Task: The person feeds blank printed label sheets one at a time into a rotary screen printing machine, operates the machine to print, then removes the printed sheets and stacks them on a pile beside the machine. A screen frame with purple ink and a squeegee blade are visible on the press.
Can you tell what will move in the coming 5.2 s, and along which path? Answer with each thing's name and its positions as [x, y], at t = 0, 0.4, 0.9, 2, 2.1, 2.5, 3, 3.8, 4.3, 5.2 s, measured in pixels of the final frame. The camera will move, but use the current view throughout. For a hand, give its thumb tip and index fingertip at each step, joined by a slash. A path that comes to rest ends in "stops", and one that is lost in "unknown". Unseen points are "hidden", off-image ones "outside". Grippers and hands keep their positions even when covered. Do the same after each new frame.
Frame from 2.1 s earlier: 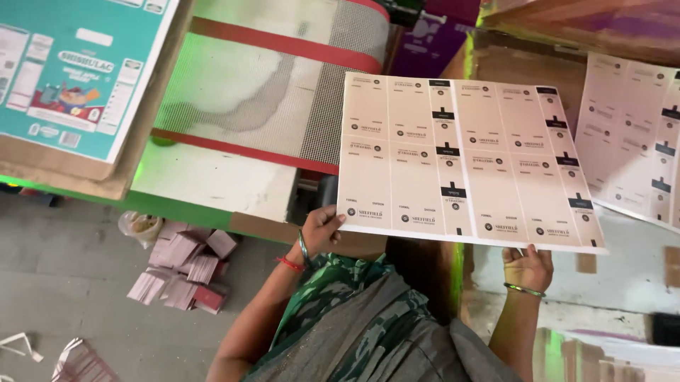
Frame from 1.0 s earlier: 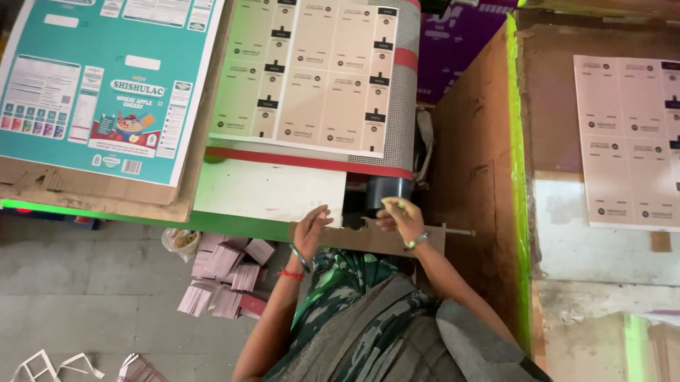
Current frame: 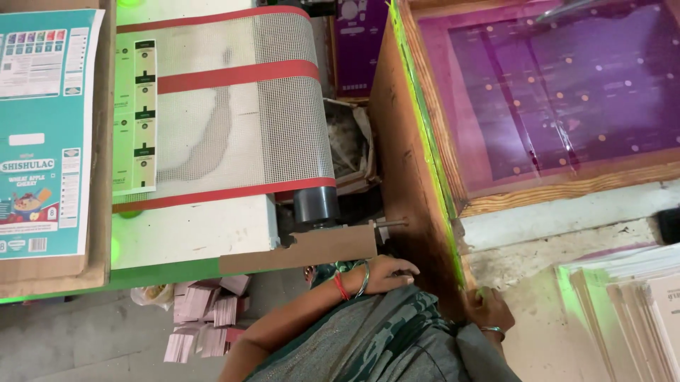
beige printed label sheet: hidden hidden hidden hidden hidden hidden hidden [557, 100] [468, 127] [303, 146]
left hand: [410, 281]/[416, 271] [424, 277]/[431, 269] [432, 276]/[438, 267] [430, 270]/[435, 261] [430, 269]/[436, 260] [429, 267]/[435, 259] [421, 262]/[425, 251] [412, 244]/[413, 229] [383, 209]/[386, 205] [246, 205]/[252, 200]
right hand: [466, 289]/[480, 300] [472, 285]/[475, 290] [471, 274]/[474, 280] [466, 266]/[471, 272] [466, 266]/[472, 274] [466, 263]/[470, 267] [502, 214]/[494, 213] [496, 158]/[499, 166] [407, 211]/[404, 211] [415, 192]/[421, 179]

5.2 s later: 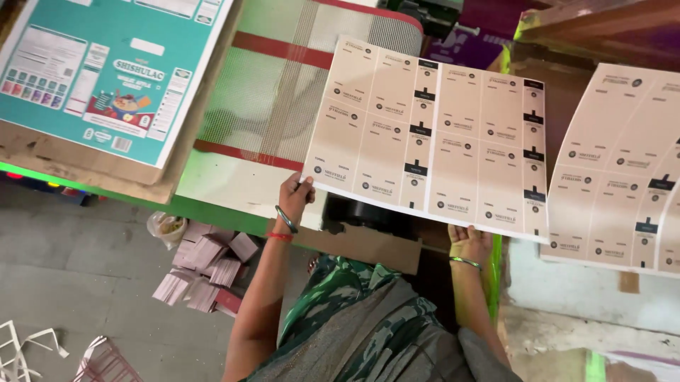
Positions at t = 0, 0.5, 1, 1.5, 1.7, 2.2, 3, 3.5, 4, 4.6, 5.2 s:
beige printed label sheet: [433, 138] [356, 77] [300, 75] [300, 75] [300, 75] [300, 75] hidden hidden hidden hidden hidden
beige printed label sheet: [622, 170] [622, 170] [622, 170] [622, 170] [622, 170] [622, 170] [622, 170] [622, 170] [622, 170] [635, 179] [502, 169]
left hand: [311, 178]/[316, 176] [275, 148]/[268, 141] [303, 193]/[299, 176] [390, 227]/[396, 218] [412, 246]/[420, 240] [450, 314]/[457, 309] [445, 316]/[456, 313] [453, 321]/[462, 317] [465, 312]/[474, 305] [458, 265]/[460, 251] [381, 229]/[386, 225]
right hand: [470, 225]/[480, 215] [409, 160]/[411, 153] [385, 221]/[378, 225] [484, 329]/[491, 343] [481, 341]/[484, 352] [476, 332]/[482, 354] [476, 335]/[482, 354] [482, 336]/[484, 352] [551, 269]/[546, 270] [533, 220]/[533, 228] [522, 254]/[512, 250]

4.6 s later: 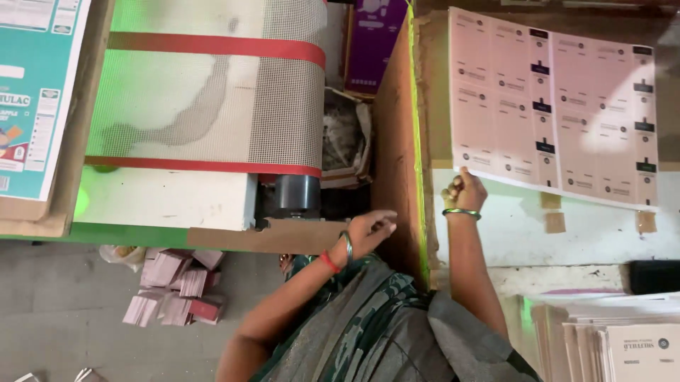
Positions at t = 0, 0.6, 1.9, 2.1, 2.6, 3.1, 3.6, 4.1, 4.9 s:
beige printed label sheet: [552, 109] [413, 124] [79, 61] [79, 61] [79, 61] [79, 61] hidden hidden hidden
left hand: [393, 228]/[394, 214] [312, 208]/[318, 203] [222, 213]/[218, 197] [263, 221]/[268, 209] [360, 272]/[370, 265] [377, 271]/[385, 265] [385, 269]/[393, 263] [373, 270]/[382, 265] [378, 273]/[386, 268]
right hand: [464, 169]/[466, 177] [460, 205]/[450, 203] [293, 183]/[299, 177] [349, 218]/[357, 206] [427, 283]/[444, 286] [426, 273]/[443, 280] [419, 267]/[436, 272] [421, 274]/[436, 281] [421, 274]/[437, 282]

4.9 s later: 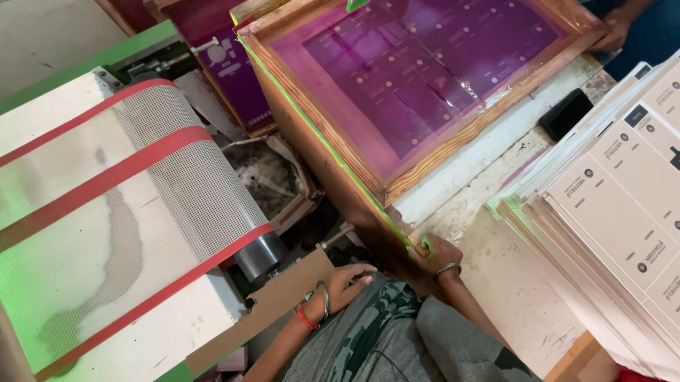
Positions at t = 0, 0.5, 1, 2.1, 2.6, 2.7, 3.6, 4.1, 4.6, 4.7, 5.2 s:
beige printed label sheet: [421, 65] [421, 65] [421, 65] [421, 65] [421, 65] [421, 65] [421, 65] [421, 65] [421, 46] [421, 54] [330, 119]
left hand: [369, 280]/[374, 269] [370, 279]/[374, 267] [363, 288]/[366, 277] [316, 327]/[323, 315] [316, 334]/[324, 324] [314, 332]/[322, 322] [368, 287]/[371, 277] [384, 272]/[386, 261] [358, 279]/[358, 266] [355, 266]/[353, 252] [308, 231]/[311, 227]
right hand: [409, 249]/[425, 246] [408, 248]/[423, 245] [405, 250]/[421, 247] [408, 241]/[426, 238] [406, 245]/[425, 241] [406, 245]/[426, 241] [415, 245]/[427, 243] [428, 178]/[424, 179] [404, 133]/[408, 139] [399, 130]/[405, 136] [341, 218]/[339, 219]

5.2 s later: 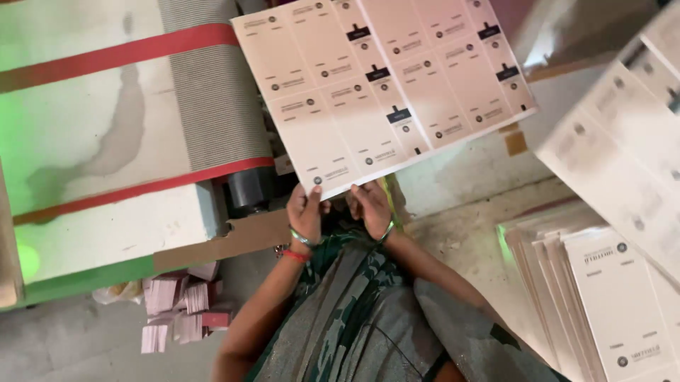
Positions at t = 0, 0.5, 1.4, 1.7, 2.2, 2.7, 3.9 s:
beige printed label sheet: [385, 80] [331, 126] [51, 117] outside outside outside hidden
left hand: [317, 188]/[321, 186] [280, 228]/[285, 223] [114, 237]/[106, 228] [165, 252]/[160, 240] [267, 241]/[274, 226] [336, 267]/[344, 254] [361, 269]/[370, 260]
right hand: [354, 189]/[351, 189] [459, 181]/[460, 170] [242, 150]/[264, 136] [220, 178]/[224, 176] [355, 231]/[360, 224] [411, 256]/[422, 266] [405, 258]/[418, 265]

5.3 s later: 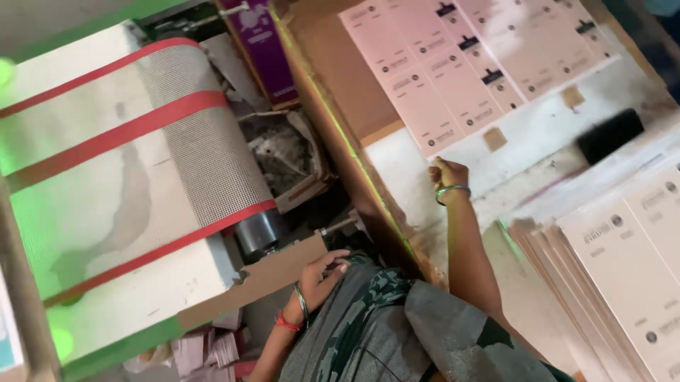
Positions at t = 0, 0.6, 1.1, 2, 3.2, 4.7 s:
beige printed label sheet: [483, 58] [386, 73] [333, 130] [184, 201] [8, 230] hidden
left hand: [343, 267]/[346, 252] [319, 230]/[317, 215] [282, 235]/[276, 220] [163, 285]/[162, 269] [317, 242]/[317, 235] [374, 241]/[375, 236]
right hand: [437, 158]/[435, 161] [365, 157]/[372, 166] [358, 205]/[355, 199] [339, 203]/[355, 176] outside [273, 338]/[260, 343]

